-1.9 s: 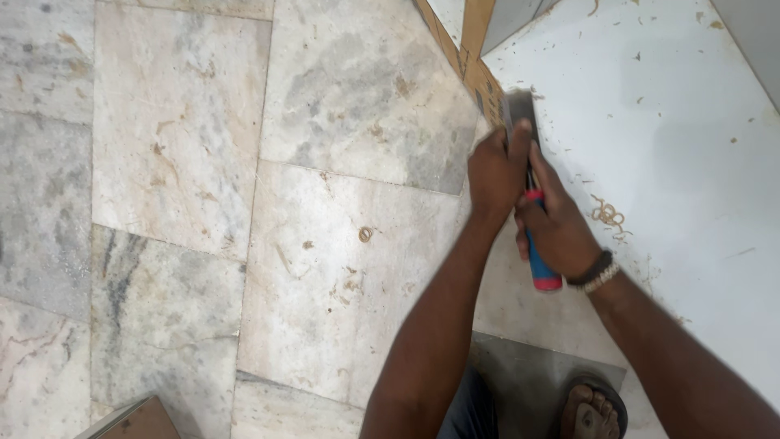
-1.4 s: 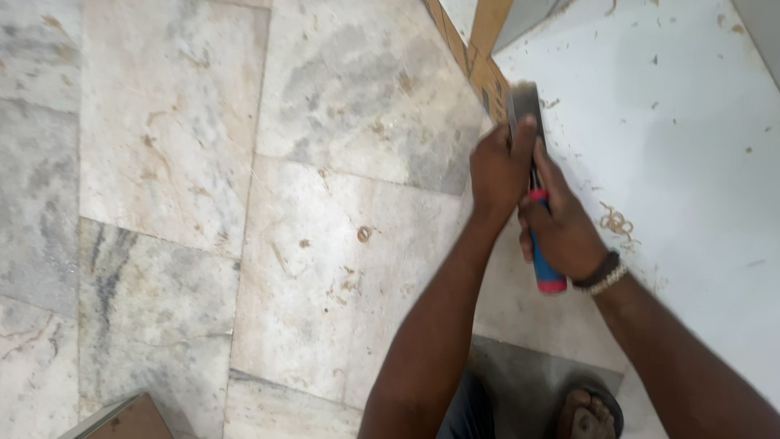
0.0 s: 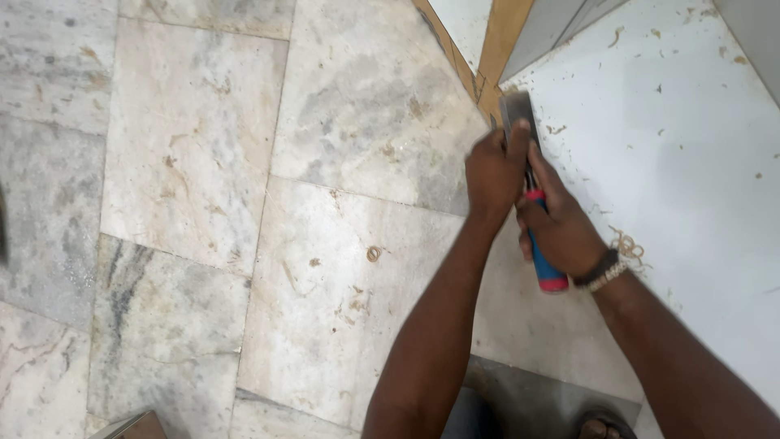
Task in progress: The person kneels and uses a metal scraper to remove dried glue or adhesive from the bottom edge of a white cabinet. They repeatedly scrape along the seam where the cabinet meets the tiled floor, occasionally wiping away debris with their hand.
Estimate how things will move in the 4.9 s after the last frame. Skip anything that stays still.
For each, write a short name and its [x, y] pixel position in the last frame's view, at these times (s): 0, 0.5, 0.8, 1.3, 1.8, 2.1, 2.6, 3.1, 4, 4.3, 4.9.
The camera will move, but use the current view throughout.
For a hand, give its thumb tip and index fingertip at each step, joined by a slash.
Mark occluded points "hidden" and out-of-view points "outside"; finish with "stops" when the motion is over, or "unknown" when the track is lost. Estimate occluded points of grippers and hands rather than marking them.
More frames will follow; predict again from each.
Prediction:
metal file scraper with blue and red handle: [533, 189] [530, 170] [476, 246] [404, 346] outside outside outside outside outside outside outside
left hand: [524, 110]/[517, 150] [519, 101]/[514, 144] [446, 198]/[459, 208] [371, 306]/[389, 322] [579, 415]/[568, 430] outside outside outside outside [596, 415]/outside outside
right hand: [525, 199]/[533, 135] [517, 193]/[527, 130] [534, 237]/[539, 189] [413, 305]/[406, 258] outside/[634, 406] outside outside outside outside outside outside

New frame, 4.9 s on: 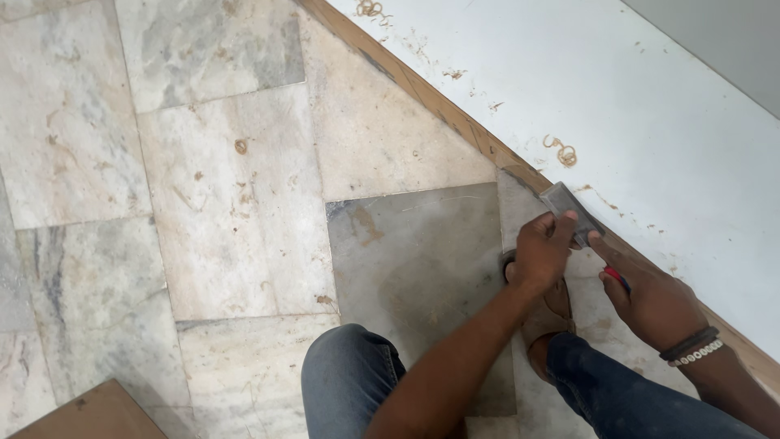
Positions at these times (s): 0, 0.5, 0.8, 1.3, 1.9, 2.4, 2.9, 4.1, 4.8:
metal file scraper with blue and red handle: [602, 261] [559, 212] [573, 227] [563, 206] [433, 99] [382, 50] [336, 23] outside [302, 82]
left hand: [572, 210]/[576, 231] [527, 162]/[527, 193] [542, 177]/[539, 206] [527, 154]/[525, 189] [399, 55]/[408, 94] [345, 11]/[360, 54] outside/[317, 24] outside [273, 50]/[290, 59]
right hand: [597, 278]/[592, 232] [560, 228]/[550, 184] [569, 244]/[560, 197] [560, 219]/[553, 178] [437, 118]/[426, 76] [384, 65]/[374, 29] [332, 34]/outside outside [293, 93]/[281, 54]

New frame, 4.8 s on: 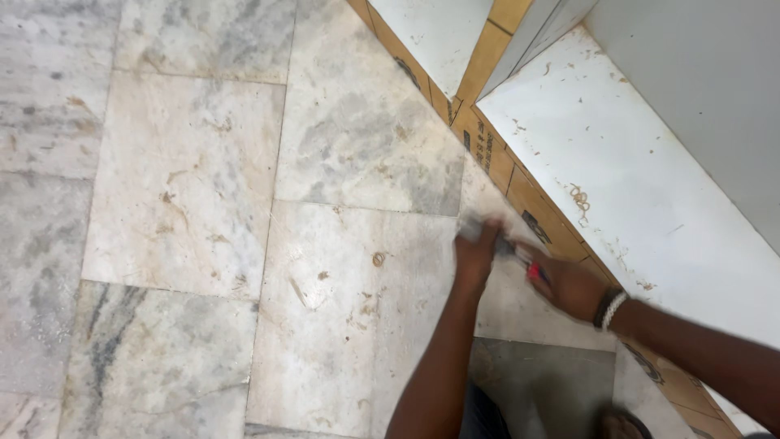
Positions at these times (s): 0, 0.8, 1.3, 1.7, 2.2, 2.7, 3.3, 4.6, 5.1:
metal file scraper with blue and red handle: [526, 263] [708, 393] outside outside outside outside outside outside outside
left hand: [495, 221]/[497, 225] outside/[397, 437] [528, 428]/outside outside outside outside outside outside outside
right hand: [529, 279]/[518, 238] [708, 430]/[686, 375] outside/[622, 405] [645, 398]/[694, 363] outside/[741, 412] outside outside outside outside

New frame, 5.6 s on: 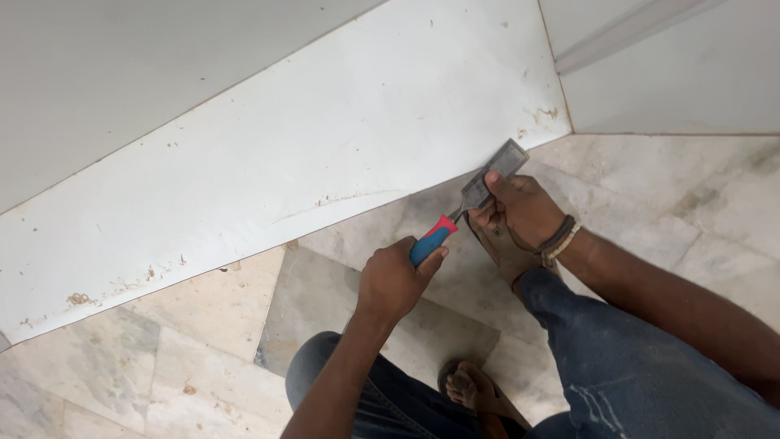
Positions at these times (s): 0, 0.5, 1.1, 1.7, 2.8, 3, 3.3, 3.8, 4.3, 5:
metal file scraper with blue and red handle: [453, 217] [458, 215] [486, 197] [487, 232] [528, 213] [500, 213] [446, 218] [536, 236] [562, 235] [504, 193]
left hand: [437, 254]/[409, 268] [458, 242]/[428, 255] [470, 232]/[437, 244] [483, 272]/[465, 275] [466, 201]/[485, 195] [434, 211]/[455, 203] [395, 222]/[418, 215] [638, 224]/[549, 130] [433, 190]/[364, 146] [558, 288]/[516, 205]
right hand: [481, 173]/[467, 202] [509, 168]/[494, 196] [526, 156]/[509, 180] [510, 192]/[496, 201] [527, 220]/[492, 179] [503, 219]/[460, 188] [463, 232]/[416, 201] [521, 242]/[530, 195] [545, 236]/[555, 193] [518, 232]/[523, 188]

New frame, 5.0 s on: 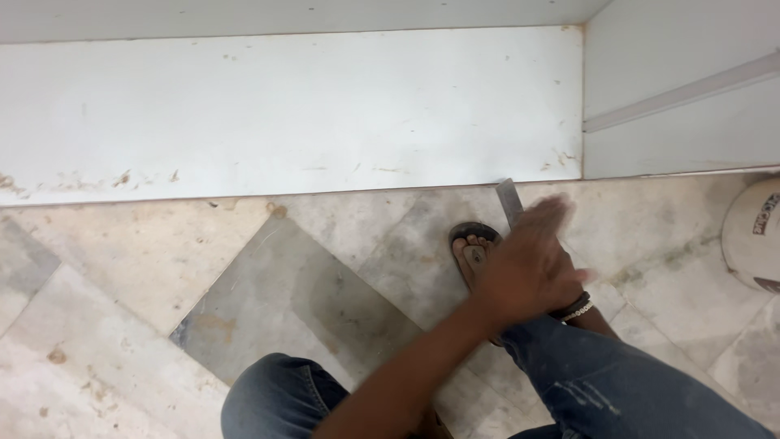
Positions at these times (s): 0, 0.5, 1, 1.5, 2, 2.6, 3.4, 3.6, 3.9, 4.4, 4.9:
metal file scraper with blue and red handle: [517, 215] [568, 262] [698, 190] [704, 170] [697, 184] [684, 184] [670, 176] [653, 207] [598, 221] [591, 224] [552, 199]
left hand: [587, 277]/[555, 209] [693, 255]/[642, 211] [648, 192]/[669, 218] [650, 177]/[674, 196] [634, 185]/[659, 193] [631, 189]/[651, 198] [622, 180]/[641, 201] [580, 191]/[599, 199] [607, 251]/[581, 192] [598, 229]/[580, 188] [409, 209]/[365, 160]
right hand: [522, 250]/[532, 215] [558, 264]/[567, 228] [652, 199]/[663, 215] [664, 221]/[678, 191] [654, 185]/[659, 202] [655, 201]/[653, 179] [625, 205]/[647, 184] [630, 224]/[632, 191] [593, 225]/[597, 180] [591, 240]/[590, 193] [548, 197]/[548, 162]

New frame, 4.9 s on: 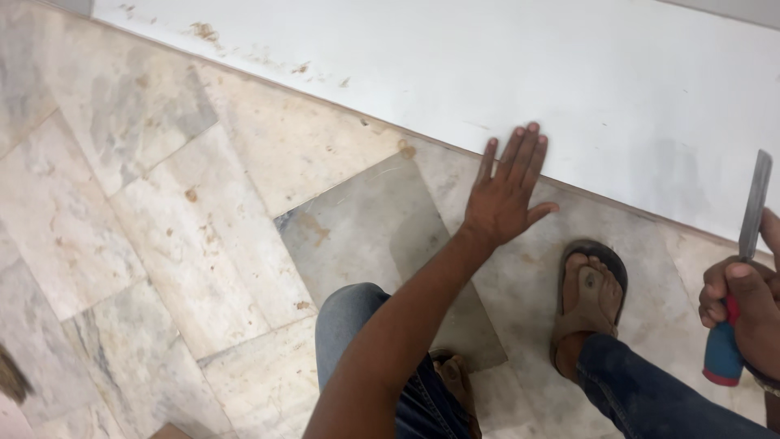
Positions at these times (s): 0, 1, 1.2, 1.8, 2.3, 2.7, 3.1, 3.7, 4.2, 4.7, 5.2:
metal file scraper with blue and red handle: [741, 271] [504, 85] [505, 74] [499, 74] [507, 67] [499, 64] [489, 67] [504, 53] [503, 64] [508, 66] [501, 64]
drawer with brown paper-covered front and gold trim: hidden [404, 132] [404, 132] [404, 132] [404, 132] [404, 132] [394, 125] [382, 152] [403, 176] stops
left hand: [558, 210]/[538, 139] [420, 124]/[403, 143] [412, 125]/[407, 141] [393, 124]/[400, 137] [373, 129]/[381, 129] [369, 123]/[385, 135] [380, 126]/[388, 124] [370, 166]/[373, 168] [347, 154]/[334, 173] [418, 209]/[402, 189] [340, 213]/[326, 189]
right hand: [739, 267]/[759, 227] [492, 85]/[487, 42] [497, 77]/[487, 42] [493, 78]/[480, 42] [504, 71]/[490, 46] [500, 78]/[489, 57] [494, 97]/[482, 76] [501, 66]/[493, 45] [505, 67]/[487, 57] [510, 64]/[492, 57] [496, 63]/[482, 46]

